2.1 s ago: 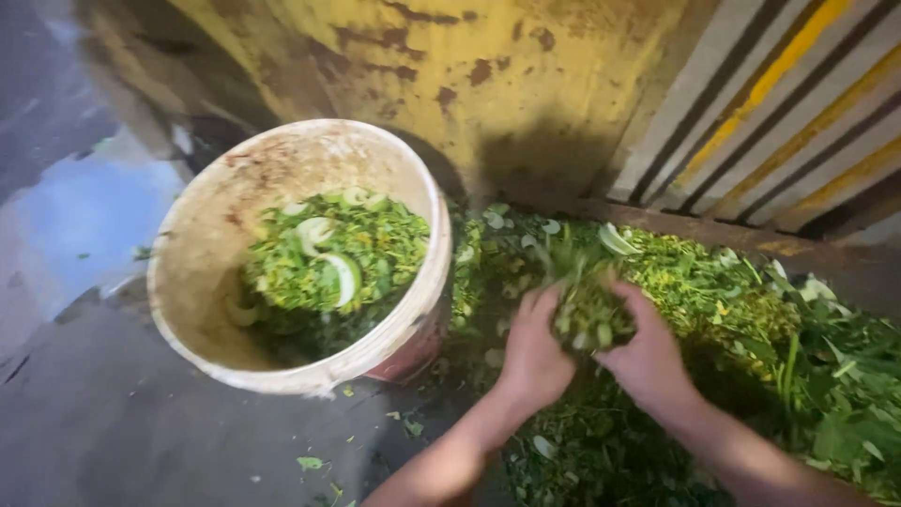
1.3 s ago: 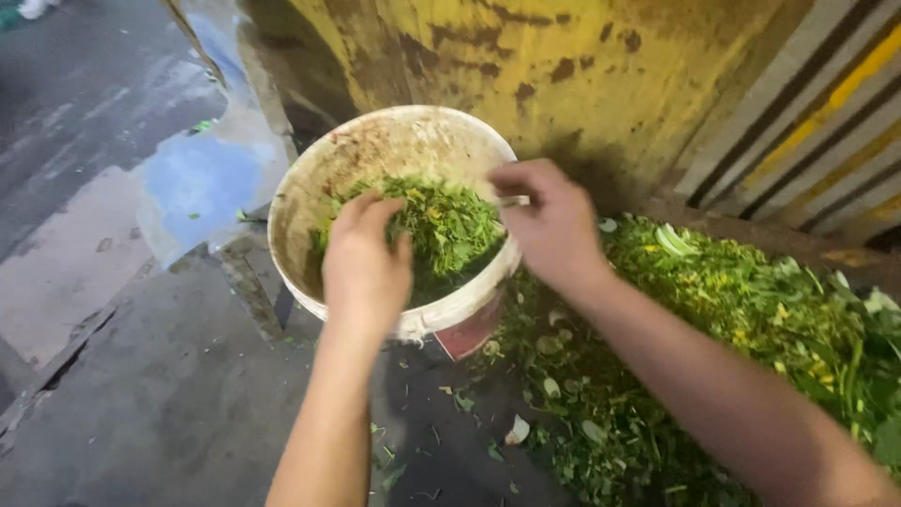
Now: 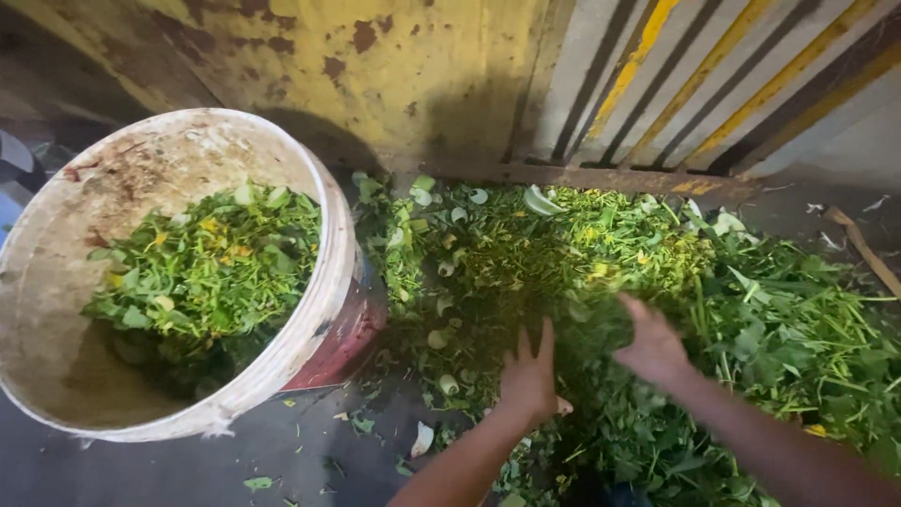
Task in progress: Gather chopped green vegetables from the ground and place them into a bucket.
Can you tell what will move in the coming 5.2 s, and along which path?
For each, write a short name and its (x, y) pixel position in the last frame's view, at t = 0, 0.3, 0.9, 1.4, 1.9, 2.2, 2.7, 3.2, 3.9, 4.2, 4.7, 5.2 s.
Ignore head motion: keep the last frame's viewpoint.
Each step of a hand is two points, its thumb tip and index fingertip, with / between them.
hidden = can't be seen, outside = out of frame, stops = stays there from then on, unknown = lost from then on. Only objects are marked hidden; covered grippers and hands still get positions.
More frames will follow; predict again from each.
handful of chopped greens: (588, 352) (587, 352) (546, 315) (133, 248) hidden hidden hidden hidden hidden hidden hidden hidden
handful of chopped greens: hidden hidden hidden hidden hidden hidden (547, 386) (528, 334) outside (164, 307) hidden hidden
left hand: (569, 409)/(546, 319) (569, 412)/(544, 322) (547, 359)/(515, 283) (206, 306)/outside (235, 318)/(222, 243) (488, 394)/(505, 340) (531, 410)/(527, 343) (516, 369)/(504, 292) (58, 352)/outside (147, 362)/(52, 293) (434, 336)/(454, 305) (505, 348)/(469, 274)
right hand: (620, 359)/(621, 289) (607, 363)/(622, 282) (555, 340)/(557, 287) (199, 280)/(129, 174) (405, 249)/(375, 218) (579, 385)/(562, 329) (556, 409)/(554, 346) (528, 359)/(539, 299) (96, 312)/outside (238, 280)/(186, 206) (548, 244)/(545, 224) (606, 321)/(623, 244)

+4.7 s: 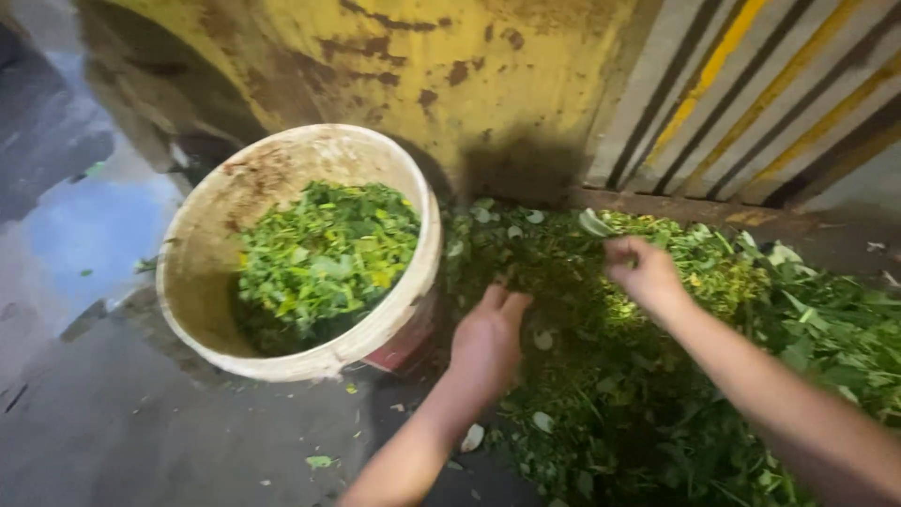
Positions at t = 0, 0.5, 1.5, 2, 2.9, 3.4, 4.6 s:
handful of chopped greens: hidden (602, 335) (583, 288) (286, 200) hidden hidden hidden
handful of chopped greens: hidden hidden hidden hidden hidden (617, 310) (591, 234)
left hand: (507, 325)/(527, 299) (559, 361)/(528, 290) (578, 321)/(568, 277) (320, 247)/(264, 193) (550, 343)/(534, 315) (585, 321)/(549, 264) (580, 301)/(554, 218)
right hand: (606, 263)/(605, 244) (658, 347)/(677, 274) (584, 330)/(589, 278) (317, 266)/(279, 184) (638, 286)/(642, 258) (647, 321)/(684, 255) (587, 283)/(608, 214)

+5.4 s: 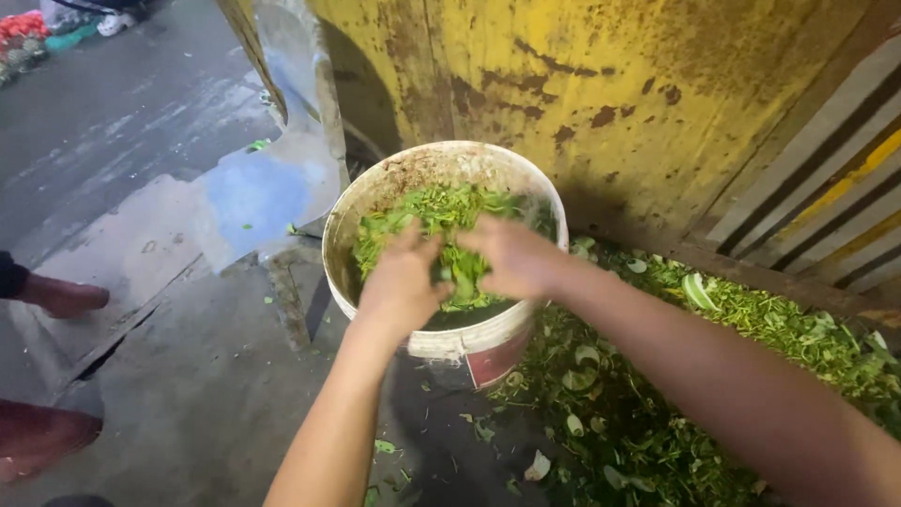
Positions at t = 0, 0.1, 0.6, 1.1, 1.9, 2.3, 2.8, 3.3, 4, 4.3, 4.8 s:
handful of chopped greens: hidden hidden hidden hidden (682, 418) (726, 333) (470, 141) (475, 245) hidden hidden hidden
left hand: (447, 292)/(434, 234) (452, 304)/(451, 265) (480, 274)/(479, 259) (576, 465)/(584, 392) (679, 430)/(665, 369) (715, 369)/(698, 281) (474, 172)/(427, 51) (436, 220)/(436, 185) (651, 414)/(665, 376) (630, 409)/(638, 358) (597, 392)/(608, 338)
right hand: (485, 287)/(451, 232) (498, 296)/(458, 263) (540, 250)/(518, 229) (734, 438)/(736, 379) (693, 443)/(692, 394) (731, 367)/(734, 321) (484, 160)/(473, 82) (536, 200)/(532, 193) (618, 294)/(613, 243) (486, 299)/(420, 206) (476, 186)/(467, 183)

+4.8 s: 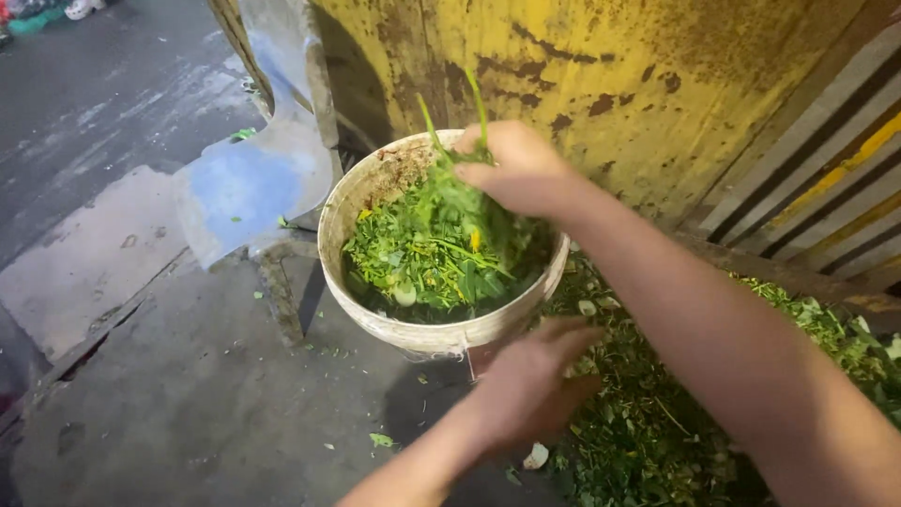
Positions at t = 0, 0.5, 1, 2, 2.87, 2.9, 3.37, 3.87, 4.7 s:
bunch of long leafy stems: (472, 190) (443, 218) (413, 228) (451, 192) (462, 198) (466, 189) (582, 150) (781, 321) hidden
left hand: (592, 387)/(603, 332) (420, 266)/(406, 228) (415, 269)/(410, 241) (415, 269)/(405, 233) (413, 276)/(414, 233) (411, 274)/(413, 231) (414, 263)/(415, 227) (603, 372)/(633, 347) (664, 441)/(681, 428)
right hand: (467, 179)/(457, 176) (478, 242)/(472, 230) (432, 256)/(427, 238) (471, 216)/(466, 187) (470, 234)/(478, 205) (471, 227)/(485, 200) (573, 180)/(569, 161) (762, 334)/(777, 310) (878, 451)/(893, 426)

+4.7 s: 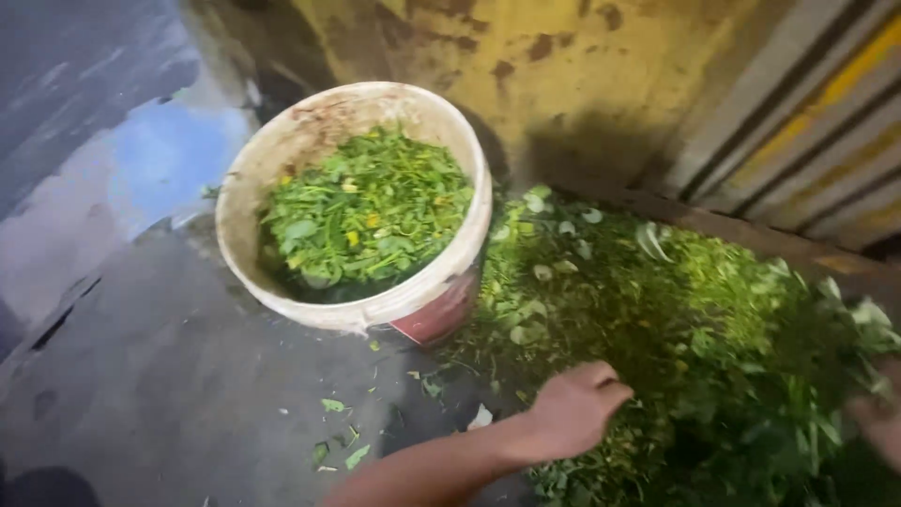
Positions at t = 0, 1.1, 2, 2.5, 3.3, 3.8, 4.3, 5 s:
pile of chopped greens: (612, 324) (612, 324) (612, 324) (619, 314) (608, 323) (604, 328) (583, 318) (599, 319)
left hand: (610, 403)/(628, 390) (573, 426)/(576, 415) (569, 444)/(577, 420) (598, 472)/(598, 424) outside/(583, 493) (544, 398)/(545, 383) (493, 360)/(494, 350) (589, 353)/(589, 349)
right hand: (840, 407)/(859, 382) (627, 398)/(628, 377) (707, 329)/(717, 322) (735, 416)/(752, 372) (633, 403)/(630, 385) (662, 361)/(663, 332) (631, 360)/(634, 339) (607, 350)/(600, 343)

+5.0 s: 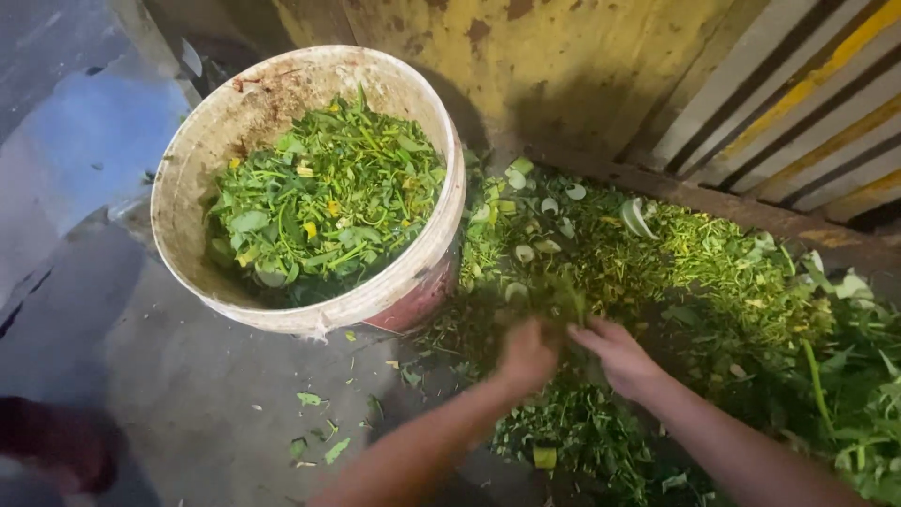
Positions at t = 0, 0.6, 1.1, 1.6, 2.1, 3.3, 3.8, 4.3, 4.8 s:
pile of chopped greens: (563, 303) (564, 304) (577, 303) (593, 297) (592, 307) (572, 309) (552, 313) (570, 354) (560, 353)
left hand: (554, 336)/(554, 332) (565, 387)/(568, 368) (585, 392)/(589, 374) (582, 379)/(578, 355) (583, 375)/(580, 355) (538, 359)/(513, 323) (510, 363)/(480, 332) (501, 367)/(473, 319) (517, 385)/(469, 302)
right hand: (572, 333)/(564, 324) (691, 388)/(697, 370) (756, 356)/(773, 347) (649, 338)/(662, 294) (642, 310)/(664, 278) (572, 253)/(585, 226) (535, 223)/(547, 192) (561, 314)/(548, 285) (588, 364)/(586, 299)

